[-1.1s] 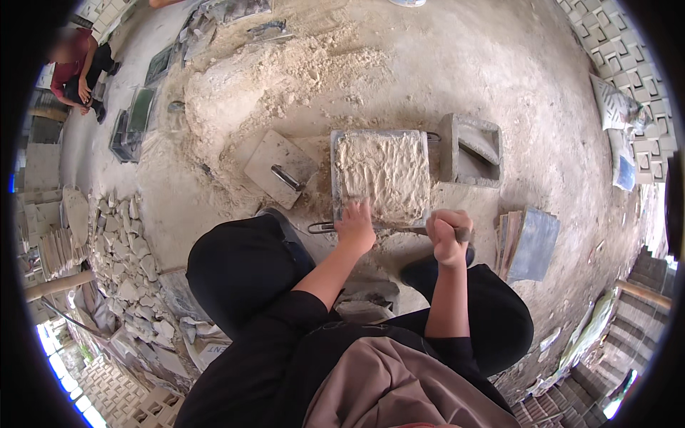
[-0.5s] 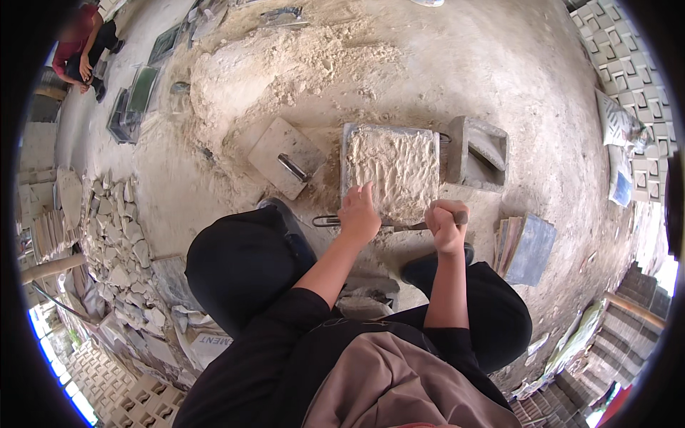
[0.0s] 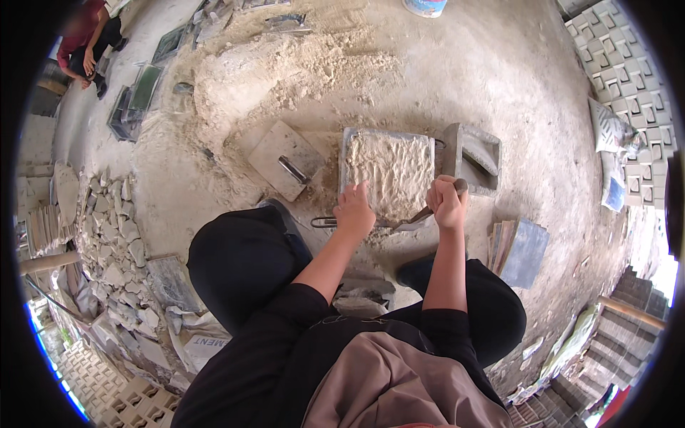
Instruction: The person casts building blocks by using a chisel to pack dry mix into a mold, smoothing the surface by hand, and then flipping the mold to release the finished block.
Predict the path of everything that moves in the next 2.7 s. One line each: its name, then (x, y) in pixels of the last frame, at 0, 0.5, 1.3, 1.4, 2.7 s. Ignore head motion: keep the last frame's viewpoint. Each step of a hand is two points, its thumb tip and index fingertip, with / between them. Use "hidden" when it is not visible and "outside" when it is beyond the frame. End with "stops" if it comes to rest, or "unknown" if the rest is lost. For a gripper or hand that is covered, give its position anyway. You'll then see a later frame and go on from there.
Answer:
metal chisel with wooden handle: (426, 212) (418, 212) (389, 205) (388, 206) (371, 225)
left hand: (363, 211)/(363, 183) (362, 209)/(363, 181) (352, 172)/(353, 164) (352, 171)/(353, 164) (337, 157)/(348, 149)
right hand: (439, 181)/(445, 200) (426, 181)/(432, 200) (386, 190)/(390, 204) (384, 193)/(389, 206) (377, 217)/(380, 230)

